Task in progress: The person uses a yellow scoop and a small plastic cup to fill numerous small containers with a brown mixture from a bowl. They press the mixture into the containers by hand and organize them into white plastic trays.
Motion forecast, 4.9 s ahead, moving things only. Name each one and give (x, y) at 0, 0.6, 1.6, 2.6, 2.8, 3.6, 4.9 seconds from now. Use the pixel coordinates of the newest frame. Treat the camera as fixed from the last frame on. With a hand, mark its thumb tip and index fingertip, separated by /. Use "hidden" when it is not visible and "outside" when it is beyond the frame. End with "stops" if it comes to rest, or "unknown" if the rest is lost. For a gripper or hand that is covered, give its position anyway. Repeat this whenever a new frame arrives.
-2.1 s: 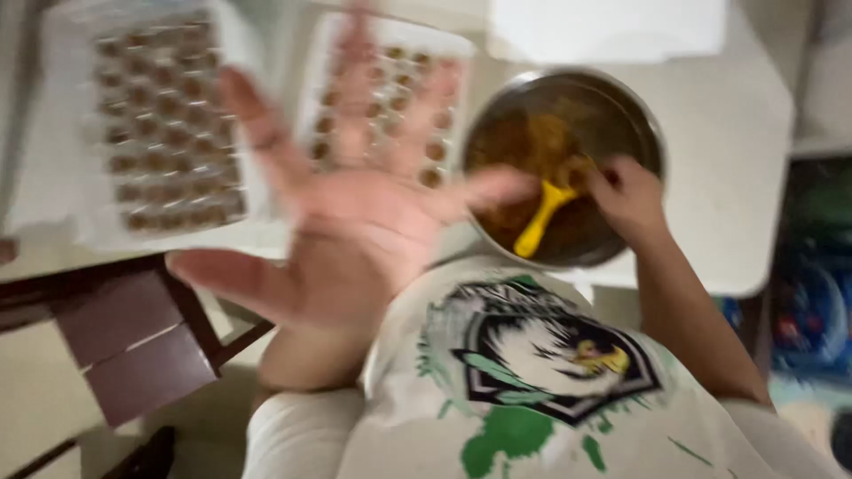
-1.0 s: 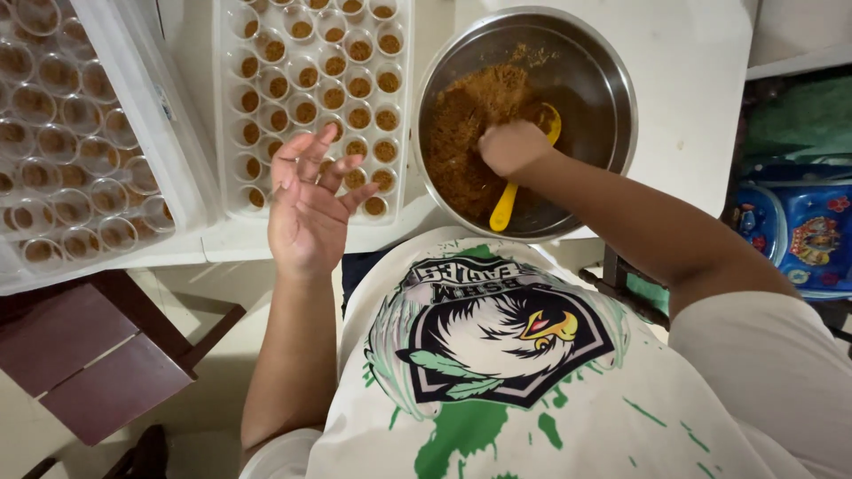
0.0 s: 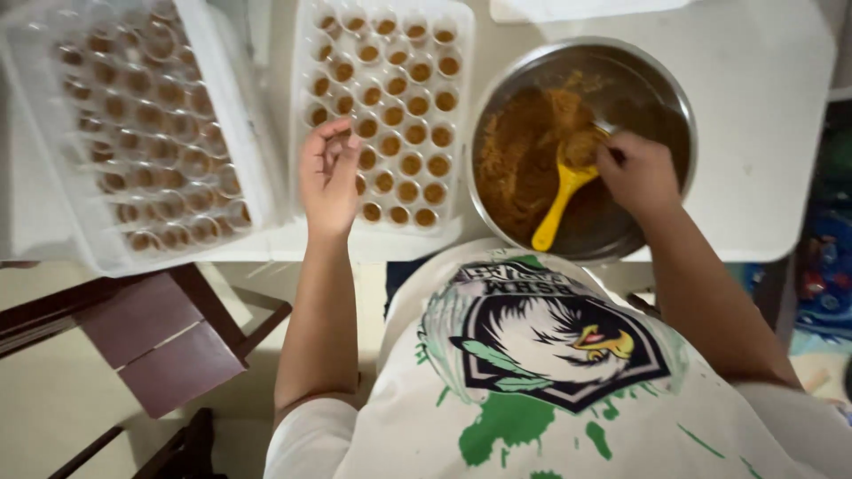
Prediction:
crumb-coated plastic scooping cup: (583, 148) (585, 191) (608, 155) (612, 147) (609, 145) (607, 151) (582, 170)
small clear plastic cup: (369, 52) hidden (473, 110) (560, 174) (577, 180) (592, 186) (536, 176)
left hand: (354, 144)/(345, 126) (380, 76)/(396, 77) (485, 127)/(476, 111) (555, 194)/(534, 134) (569, 200)/(549, 137) (582, 209)/(560, 143) (535, 196)/(506, 145)
right hand: (593, 156)/(599, 154) (599, 196)/(607, 194) (622, 167)/(629, 166) (627, 158)/(632, 162) (623, 159)/(628, 161) (618, 172)/(630, 170) (601, 172)/(604, 169)

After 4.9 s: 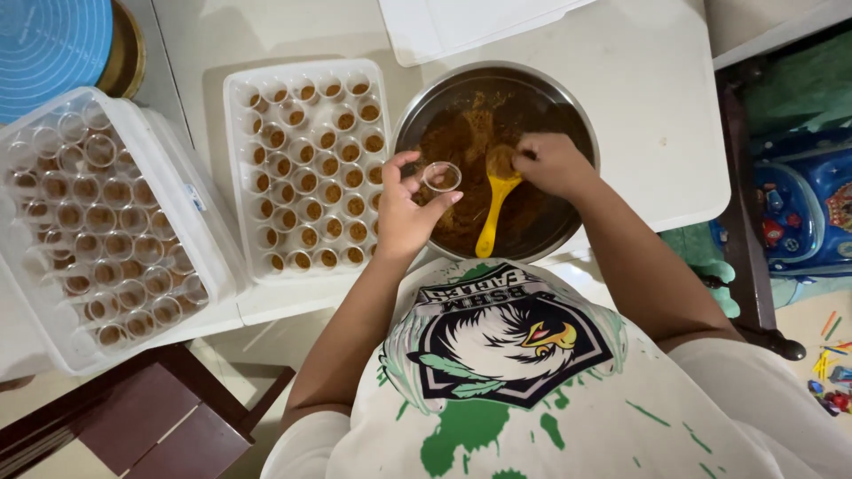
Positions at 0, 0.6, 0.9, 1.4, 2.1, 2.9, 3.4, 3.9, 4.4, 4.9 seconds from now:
crumb-coated plastic scooping cup: (502, 161) (496, 150) (495, 153) (491, 135) (490, 144) (490, 149) (490, 152) (488, 149) (497, 145) (528, 129)
small clear plastic cup: (439, 178) (439, 177) (441, 178) (472, 177) (481, 183) (482, 187) (483, 190) (481, 188) (480, 184) (459, 179)
left hand: (457, 196)/(416, 158) (456, 193)/(416, 157) (458, 194)/(417, 157) (486, 198)/(453, 155) (494, 199)/(453, 150) (497, 203)/(457, 154) (499, 208)/(463, 161) (497, 205)/(463, 159) (494, 202)/(456, 159) (477, 190)/(437, 163)
right hand: (518, 158)/(522, 155) (509, 153)/(513, 151) (511, 148)/(515, 145) (504, 149)/(510, 154) (508, 156)/(519, 161) (508, 165)/(517, 166) (509, 164)/(519, 169) (505, 160)/(518, 167) (512, 156)/(524, 164) (545, 141)/(553, 151)

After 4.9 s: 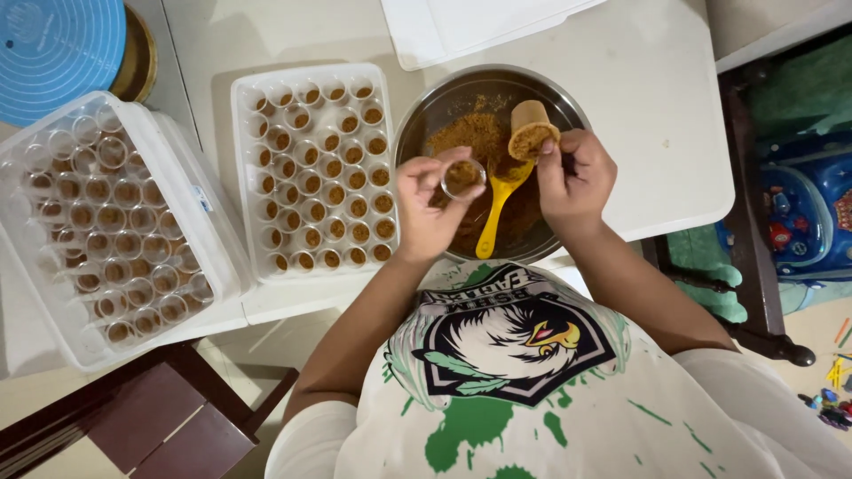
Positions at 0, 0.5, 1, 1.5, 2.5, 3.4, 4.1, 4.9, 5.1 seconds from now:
crumb-coated plastic scooping cup: (531, 130) (498, 146) (500, 144) (502, 142) (484, 182) (477, 186) (535, 150) (534, 168) (532, 168)
small clear plastic cup: (462, 180) (487, 190) (485, 184) (484, 185) (461, 186) (456, 192) (419, 170) (317, 112) (319, 114)
left hand: (480, 191)/(441, 163) (504, 208)/(462, 165) (498, 202)/(458, 168) (500, 203)/(456, 172) (485, 203)/(455, 173) (483, 208)/(452, 176) (448, 189)/(411, 181) (338, 123)/(306, 94) (341, 127)/(308, 99)
right hand: (549, 143)/(556, 153) (524, 156)/(531, 167) (514, 162)/(525, 167) (517, 156)/(530, 163) (499, 177)/(503, 188) (491, 184)/(495, 183) (554, 147)/(555, 162) (551, 169)/(550, 180) (547, 168)/(548, 181)

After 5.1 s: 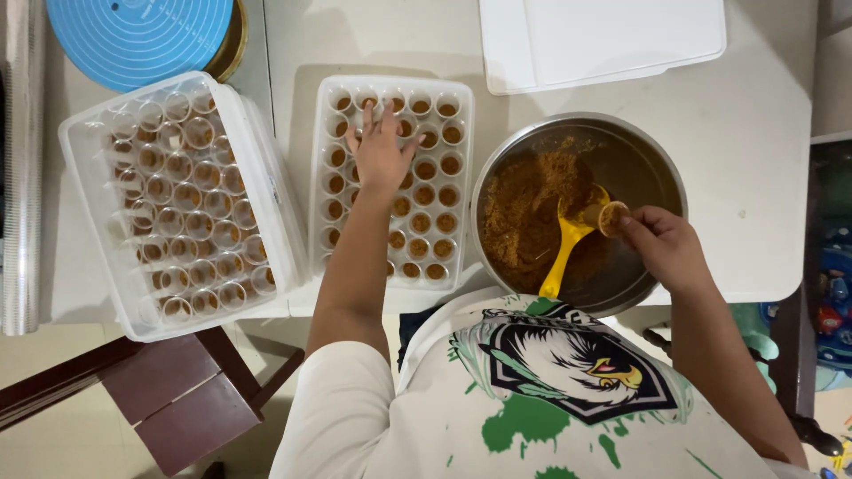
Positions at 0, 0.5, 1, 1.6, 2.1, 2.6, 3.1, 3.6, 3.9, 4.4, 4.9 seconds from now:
crumb-coated plastic scooping cup: (607, 217) (610, 217) (607, 212) (588, 184) (601, 182) (600, 185) (592, 190) (587, 192) (603, 189) (594, 191) (588, 187)
small clear plastic cup: (379, 130) (375, 130) (357, 121) (527, 196) (577, 214) (577, 218) (581, 228) (578, 228) stops
left hand: (419, 139)/(392, 107) (379, 143)/(379, 125) (372, 135)/(365, 128) (525, 206)/(507, 161) (569, 233)/(550, 182) (571, 237)/(550, 186) (573, 244)/(551, 196) (574, 243)/(553, 202) (572, 237)/(545, 195) (573, 239)/(546, 195) (573, 240)/(548, 203)
right hand: (625, 221)/(622, 234) (627, 221)/(625, 235) (623, 217)/(619, 226) (606, 190)/(614, 197) (612, 207)/(624, 209) (613, 208)/(623, 210) (604, 209)/(618, 215) (599, 212)/(615, 217) (615, 209)/(629, 217) (605, 209)/(622, 217) (602, 209)/(617, 212)

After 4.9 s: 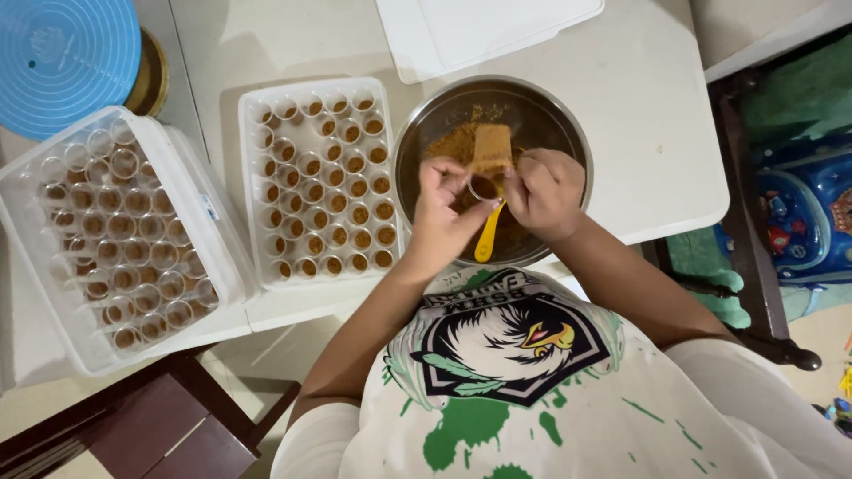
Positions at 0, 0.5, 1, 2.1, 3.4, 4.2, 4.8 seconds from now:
crumb-coated plastic scooping cup: (491, 149) (502, 147) (507, 138) (566, 156) (559, 157) (542, 155) (483, 185)
small clear plastic cup: (485, 186) (483, 180) (486, 185) (451, 173) (450, 164) (458, 169) (464, 187)
left hand: (496, 205)/(462, 173) (491, 201)/(456, 172) (494, 204)/(458, 175) (444, 179)/(444, 170) (448, 173)/(449, 168) (469, 188)/(435, 161) (484, 204)/(456, 177)
right hand: (510, 168)/(520, 167) (517, 165)/(529, 168) (524, 146)/(532, 160) (585, 159)/(585, 175) (575, 160)/(576, 176) (565, 159)/(561, 174) (500, 184)/(502, 192)

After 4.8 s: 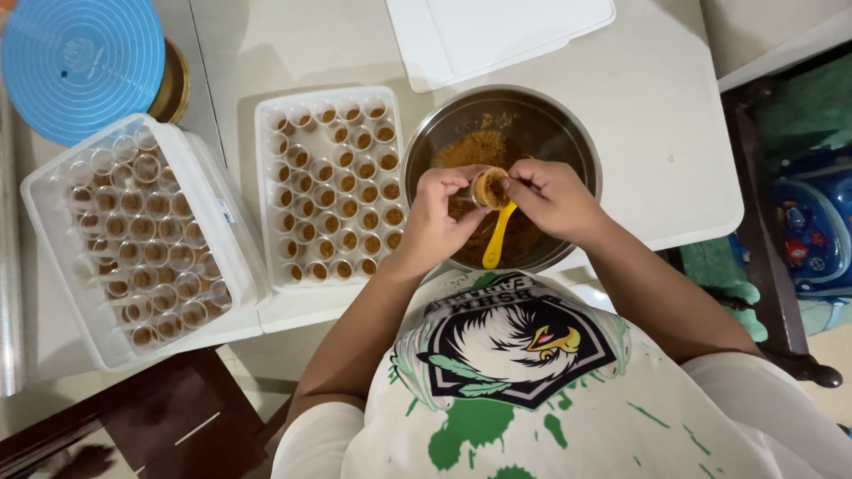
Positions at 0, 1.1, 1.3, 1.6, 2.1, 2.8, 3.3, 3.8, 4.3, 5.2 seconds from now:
crumb-coated plastic scooping cup: (490, 188) (489, 190) (485, 198) (481, 197) (548, 174) (548, 184) (556, 177) (563, 177) (533, 165) (521, 154)
small clear plastic cup: (471, 189) (474, 194) (470, 199) (464, 197) (390, 175) (327, 142) (315, 154) stops
small clear plastic cup: (281, 145) (281, 145) (281, 145) (281, 145) (281, 145) (277, 144) (274, 143) (288, 139) (286, 143) (498, 186)
left hand: (491, 206)/(463, 180) (482, 210)/(470, 198) (481, 214)/(469, 192) (477, 218)/(454, 191) (419, 191)/(395, 188) (340, 149)/(330, 146) (281, 152)/(275, 141) (295, 139)/(292, 155) (293, 146)/(282, 140) (515, 208)/(479, 147)
right hand: (507, 186)/(509, 194) (500, 192)/(505, 198) (498, 199)/(502, 201) (495, 193)/(503, 199) (569, 174)/(575, 194) (566, 184)/(565, 196) (571, 176)/(571, 191) (578, 178)/(577, 193) (548, 165)/(546, 178) (533, 171)/(545, 174)

